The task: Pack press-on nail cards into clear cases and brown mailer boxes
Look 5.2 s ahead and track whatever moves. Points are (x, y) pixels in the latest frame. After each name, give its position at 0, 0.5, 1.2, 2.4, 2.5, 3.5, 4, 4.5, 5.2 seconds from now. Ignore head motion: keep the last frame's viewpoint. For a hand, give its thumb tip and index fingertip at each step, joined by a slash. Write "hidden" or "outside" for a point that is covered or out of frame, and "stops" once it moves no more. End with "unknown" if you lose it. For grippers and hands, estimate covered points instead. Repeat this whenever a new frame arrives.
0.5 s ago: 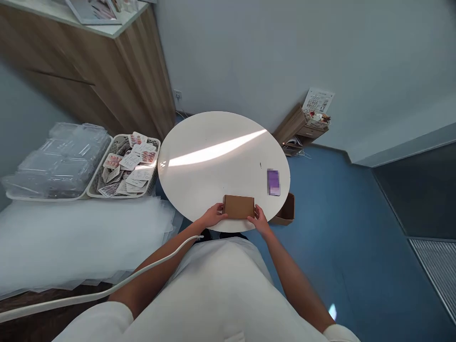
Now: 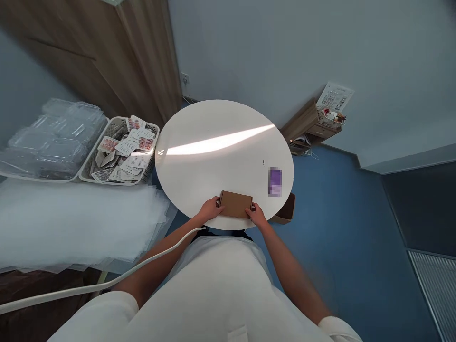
brown cardboard mailer box: (236, 204) (266, 211) (326, 211) hidden hidden hidden hidden hidden hidden
purple press-on nail card: hidden hidden hidden hidden hidden (101, 175) (102, 175) (98, 172) (170, 195)
left hand: (224, 207)/(221, 201) (259, 214)/(254, 205) (319, 215)/(316, 204) (187, 236)/(183, 224) (177, 237)/(173, 225) (100, 182)/(94, 180) (104, 181)/(105, 180) (89, 177)/(94, 178) (160, 190)/(163, 188)
right hand: (246, 209)/(249, 203) (277, 216)/(278, 205) unknown

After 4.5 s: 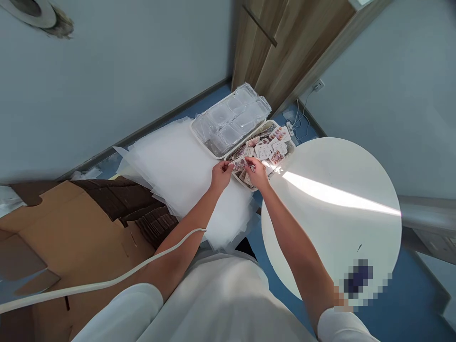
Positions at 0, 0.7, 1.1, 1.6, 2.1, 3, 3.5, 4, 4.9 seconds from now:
purple press-on nail card: (239, 165) (283, 235) (314, 276) (318, 280) (325, 275) (297, 250) (274, 228) (276, 233) (273, 202)
left hand: (233, 166)/(233, 166) (281, 227)/(276, 218) (309, 277)/(301, 262) (314, 275)/(308, 269) (322, 276)/(313, 262) (289, 259)/(299, 238) (267, 232)/(277, 217) (268, 240)/(273, 220) (261, 208)/(267, 193)
right hand: (246, 167)/(244, 160) (296, 242)/(292, 231) (326, 285)/(322, 270) (334, 291)/(327, 281) (335, 284)/(333, 270) (292, 262)/(302, 244) (271, 238)/(281, 224) (273, 245)/(282, 233) (269, 221)/(278, 207)

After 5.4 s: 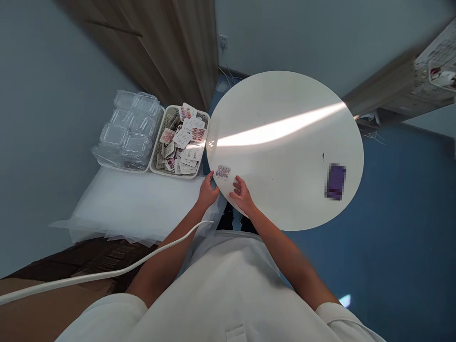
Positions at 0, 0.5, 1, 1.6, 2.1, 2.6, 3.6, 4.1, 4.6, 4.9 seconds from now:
clear hinged plastic case: hidden hidden hidden hidden (103, 162) (94, 159) (195, 260) (280, 235) (305, 210) (303, 208)
left hand: (219, 187)/(213, 171) (221, 210)/(206, 195) (195, 238)/(188, 225) (108, 213)/(94, 196) (104, 175)/(91, 156) (97, 174)/(86, 152) (192, 256)/(194, 230) (281, 241)/(277, 214) (299, 208)/(290, 201) (299, 203)/(291, 197)
right hand: (230, 194)/(236, 177) (253, 208)/(253, 191) (222, 215)/(217, 209) (147, 190)/(144, 182) (119, 182)/(117, 162) (114, 181)/(114, 156) (202, 248)/(204, 239) (290, 233)/(284, 220) (318, 215)/(316, 211) (316, 208)/(313, 204)

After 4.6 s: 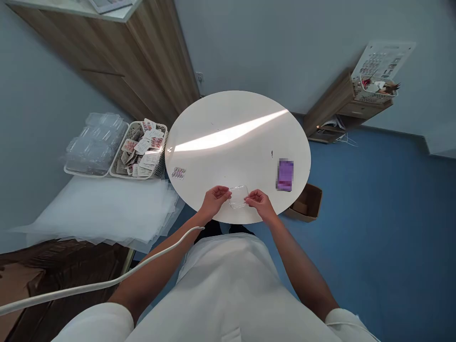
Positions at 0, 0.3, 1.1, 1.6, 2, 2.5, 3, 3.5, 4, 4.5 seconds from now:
left hand: (231, 194)/(228, 191) (232, 190)/(231, 187) (238, 194)/(239, 183) (240, 207)/(242, 183) (239, 210)/(241, 186) (238, 204)/(239, 187) (235, 203)/(236, 200) (236, 209)/(236, 204) (232, 204)/(232, 200) (230, 201)/(231, 195)
right hand: (247, 198)/(250, 197) (247, 193)/(249, 192) (247, 210)/(250, 199) (249, 209)/(253, 200) (248, 212)/(247, 193) (248, 207)/(248, 189) (247, 206)/(245, 193) (252, 186)/(246, 193) (248, 194)/(246, 193) (243, 204)/(245, 197)

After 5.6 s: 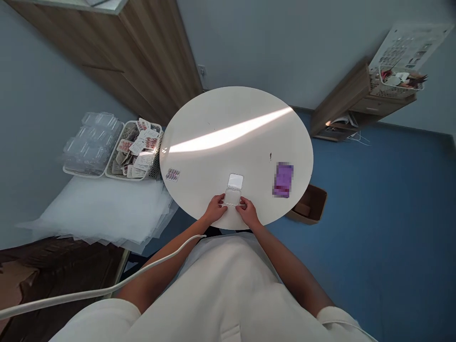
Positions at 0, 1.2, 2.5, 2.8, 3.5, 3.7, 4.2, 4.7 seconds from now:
purple press-on nail card: (172, 175) (169, 175) (185, 190) (210, 203) (233, 199) (233, 196) (233, 197) (228, 202)
left hand: (225, 208)/(226, 195) (167, 184)/(169, 173) (180, 198)/(184, 182) (201, 209)/(208, 194) (225, 205)/(229, 192) (225, 204)/(230, 190) (226, 206)/(227, 194) (221, 204)/(223, 196)
right hand: (237, 207)/(240, 198) (183, 193)/(185, 185) (191, 200)/(194, 183) (215, 212)/(218, 194) (237, 208)/(238, 192) (237, 207)/(239, 192) (236, 207)/(242, 191) (235, 209)/(239, 195)

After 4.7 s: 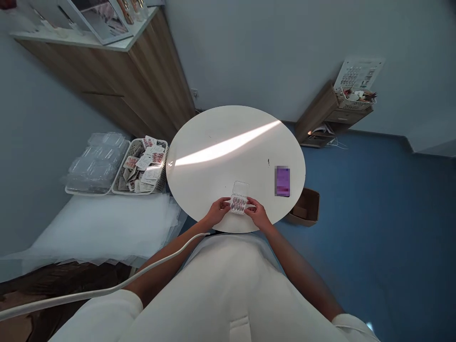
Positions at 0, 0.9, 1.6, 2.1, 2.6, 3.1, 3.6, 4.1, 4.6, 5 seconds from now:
purple press-on nail card: (238, 204) (237, 215) (235, 211) (235, 204) (245, 202) (251, 203) (240, 194) (205, 194) (183, 188) (178, 184)
clear hinged plastic case: (239, 200) (238, 209) (235, 212) (235, 204) (245, 202) (252, 202) (240, 194) (204, 193) (181, 188) (176, 184)
left hand: (231, 207)/(231, 200) (226, 217)/(230, 210) (223, 210)/(229, 208) (230, 210)/(230, 204) (241, 209)/(240, 217) (243, 204)/(242, 201) (237, 206)/(231, 195) (203, 203)/(199, 192) (181, 198)/(177, 188) (175, 195)/(173, 185)
right hand: (245, 210)/(246, 198) (248, 204)/(245, 198) (248, 207)/(243, 203) (245, 208)/(245, 202) (253, 206)/(253, 202) (257, 206)/(258, 202) (245, 200)/(246, 191) (210, 202)/(214, 190) (185, 197)/(190, 187) (182, 194)/(185, 184)

